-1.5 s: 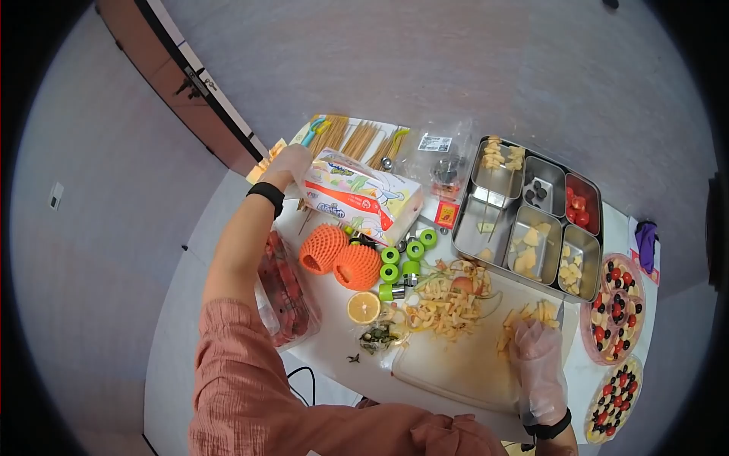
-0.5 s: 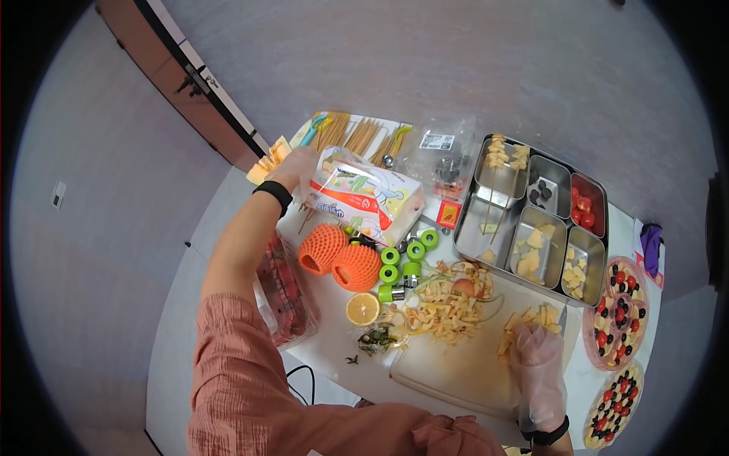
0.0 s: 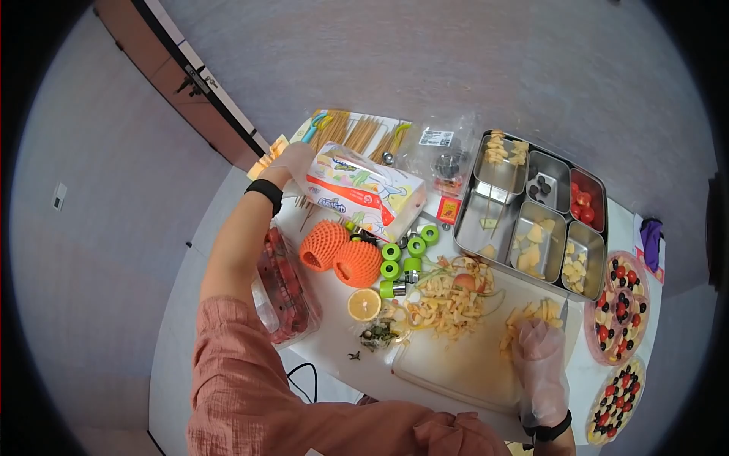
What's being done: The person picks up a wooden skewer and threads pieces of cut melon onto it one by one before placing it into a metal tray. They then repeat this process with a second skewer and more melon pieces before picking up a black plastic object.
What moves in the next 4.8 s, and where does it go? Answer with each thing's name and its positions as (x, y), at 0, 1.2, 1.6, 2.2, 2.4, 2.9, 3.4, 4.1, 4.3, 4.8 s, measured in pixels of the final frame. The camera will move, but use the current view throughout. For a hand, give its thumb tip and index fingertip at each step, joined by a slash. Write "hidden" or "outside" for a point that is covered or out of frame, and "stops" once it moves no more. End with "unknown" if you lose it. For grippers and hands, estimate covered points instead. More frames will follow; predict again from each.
wooden skewer: hidden (534, 401) (516, 378) (510, 374) (511, 373) (507, 373) (508, 373) (508, 377) stops
cut melon piece: hidden (549, 371) (589, 354) (567, 349) (565, 349) (561, 348) (561, 351) (557, 355) (555, 355) (549, 362)
left hand: (304, 189)/(303, 167) (509, 420)/(515, 405) (465, 406)/(474, 394) (461, 401)/(470, 390) (461, 402)/(471, 392) (457, 401)/(467, 391) (457, 401)/(467, 391) (460, 402)/(468, 393) stops
right hand: (522, 336)/(522, 334) (562, 367)/(564, 348) (590, 369)/(592, 350) (566, 364)/(572, 346) (565, 364)/(571, 347) (562, 364)/(567, 349) (562, 366)/(568, 350) (554, 370)/(562, 362) (553, 370)/(559, 364) (547, 376)/(555, 371)

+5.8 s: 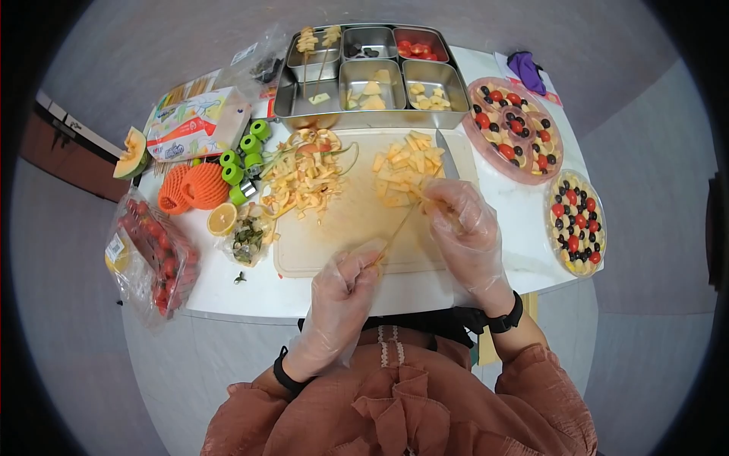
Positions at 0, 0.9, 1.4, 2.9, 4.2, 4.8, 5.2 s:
wooden skewer: (402, 222) (391, 204) (393, 204) (406, 215) (409, 219) stops
cut melon piece: (423, 196) (403, 187) (402, 189) (418, 202) (421, 204) stops
cut melon piece: hidden hidden (422, 195) (456, 171) (454, 166) (449, 172) (447, 178)
left hand: (370, 271)/(374, 256) (356, 264)/(358, 250) (355, 266)/(357, 252) (365, 271)/(366, 259) (368, 272)/(371, 260) (369, 273)/(372, 261) (375, 279)/(380, 265)
right hand: (433, 213)/(433, 196) (436, 204)/(431, 187) (435, 199)/(434, 197) (468, 178)/(461, 163) (462, 183)/(461, 163) (456, 190)/(457, 174) (457, 197)/(457, 179)

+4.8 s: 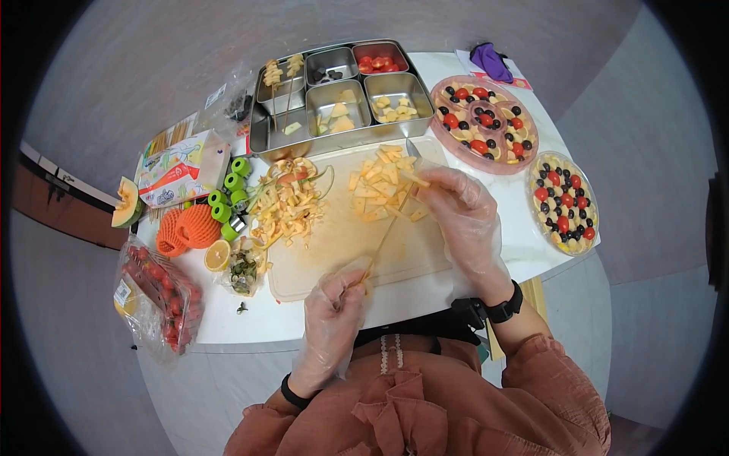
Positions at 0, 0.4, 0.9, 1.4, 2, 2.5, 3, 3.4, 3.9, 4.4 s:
cut melon piece: (398, 213) (399, 215) (398, 215) (397, 217) (391, 222) (387, 224) (387, 224) (387, 223) (395, 225) (397, 228)
cut melon piece: (416, 179) (414, 186) (403, 204) (400, 210) (395, 218) (391, 220) (392, 220) (392, 218) (399, 221) (402, 224)
cut melon piece: hidden hidden hidden hidden hidden hidden (417, 201) (420, 210) (431, 184) (428, 173)
right hand: (425, 196)/(424, 179) (427, 202)/(424, 184) (420, 216)/(415, 202) (415, 224)/(411, 209) (409, 227)/(404, 215) (444, 214)/(433, 207) (429, 212)/(427, 209) (434, 220)/(432, 210) (446, 194)/(442, 179) (441, 186)/(440, 170)

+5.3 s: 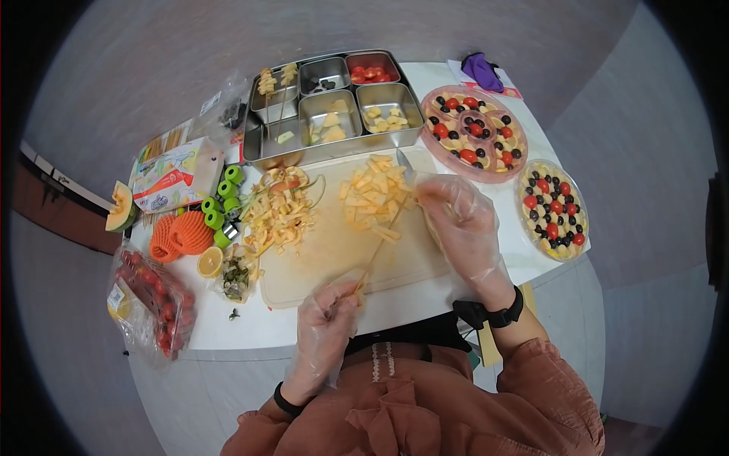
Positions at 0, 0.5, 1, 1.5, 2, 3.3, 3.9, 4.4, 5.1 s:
wooden skewer: (382, 242) (381, 242) (382, 243) (380, 243) (364, 233) (373, 238) stops
cut melon piece: (384, 237) (385, 238) (386, 237) (383, 234) (366, 229) (377, 233) stops
cut melon piece: (388, 233) (389, 233) (390, 234) (386, 230) (371, 225) (381, 228) stops
cut melon piece: (413, 194) (405, 199) (405, 202) (391, 221) (374, 220) (384, 225) stops
cut melon piece: hidden hidden hidden hidden (430, 196) (416, 179) (413, 183) (412, 183) (406, 187)
left hand: (352, 299)/(356, 286) (353, 300)/(357, 287) (351, 297)/(354, 287) (350, 295)/(353, 284) (337, 294)/(340, 282) (340, 297)/(344, 285) (345, 301)/(349, 288) stops
right hand: (426, 200)/(427, 190) (423, 209)/(423, 199) (421, 214)/(420, 205) (408, 234)/(405, 226) (436, 202)/(428, 191) (432, 185)/(425, 174) (434, 190)/(427, 179) (429, 191)/(428, 179) (424, 197)/(425, 186)

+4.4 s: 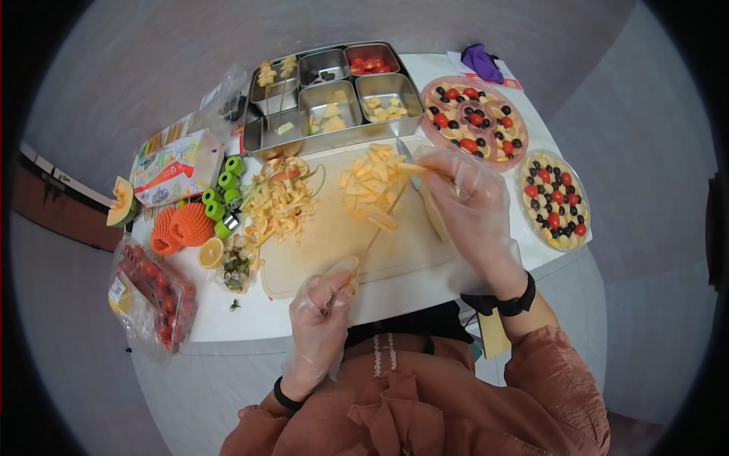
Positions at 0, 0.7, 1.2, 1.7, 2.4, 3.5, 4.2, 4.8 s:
wooden skewer: (378, 230) (379, 226) (378, 227) (376, 228) (377, 229) (349, 225) (356, 223) (365, 226)
cut melon piece: (382, 225) (381, 221) (381, 222) (379, 223) (379, 225) (351, 220) (359, 218) (367, 222)
cut melon piece: (386, 220) (385, 216) (385, 217) (384, 218) (383, 220) (356, 215) (363, 214) (371, 217)
cut melon piece: (387, 217) (387, 213) (386, 214) (386, 214) (385, 215) (358, 211) (365, 209) (372, 212)
cut melon piece: (411, 169) (405, 173) (400, 180) (391, 198) (387, 207) (359, 205) (367, 204) (373, 207)
cut melon piece: hidden hidden hidden hidden hidden hidden (392, 199) (403, 183)
left hand: (345, 289)/(347, 276) (347, 288)/(348, 274) (348, 287)/(348, 275) (348, 287)/(349, 273) (346, 287)/(349, 274) (326, 286)/(326, 271) (329, 282)/(332, 269) (333, 285)/(338, 271)
right hand: (428, 177)/(427, 165) (424, 183)/(424, 171) (419, 193)/(422, 182) (411, 209)/(408, 198) (407, 215)/(404, 202) (411, 205)/(400, 192) (403, 199)/(397, 196) (420, 188)/(407, 175)

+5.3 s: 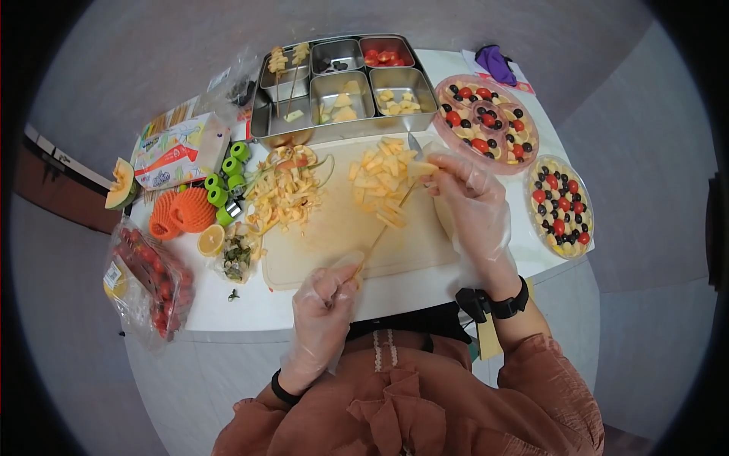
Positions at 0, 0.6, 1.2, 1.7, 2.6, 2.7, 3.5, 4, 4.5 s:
wooden skewer: (386, 225) (385, 224) (383, 224) (383, 225) (382, 224) (382, 224) (372, 222) (343, 219) (347, 217)
cut melon piece: (388, 221) (387, 221) (385, 221) (385, 221) (384, 221) (384, 221) (374, 219) (344, 217) (348, 215)
cut melon piece: (393, 217) (392, 216) (390, 216) (390, 217) (388, 216) (388, 216) (379, 214) (349, 211) (353, 209)
cut melon piece: (395, 212) (394, 212) (392, 212) (392, 212) (390, 212) (390, 212) (381, 209) (352, 206) (355, 204)
cut melon piece: (396, 207) (395, 207) (394, 207) (394, 208) (394, 207) (394, 207) (383, 204) (352, 202) (355, 199)
cut melon piece: (423, 169) (419, 171) (412, 179) (410, 182) (401, 198) (400, 199) (389, 198) (357, 195) (359, 193)
left hand: (350, 283)/(353, 271) (351, 282)/(353, 269) (348, 283)/(351, 270) (349, 283)/(351, 270) (348, 281)/(352, 268) (348, 281)/(351, 268) (339, 281)/(343, 267) (314, 279)/(319, 267) (317, 276)/(321, 263)
right hand: (439, 177)/(430, 159) (435, 184)/(429, 164) (428, 196)/(423, 180) (427, 199)/(422, 183) (421, 208)/(413, 193) (420, 207)/(413, 192) (431, 192)/(426, 176) (388, 167)/(381, 165) (389, 168)/(368, 155)

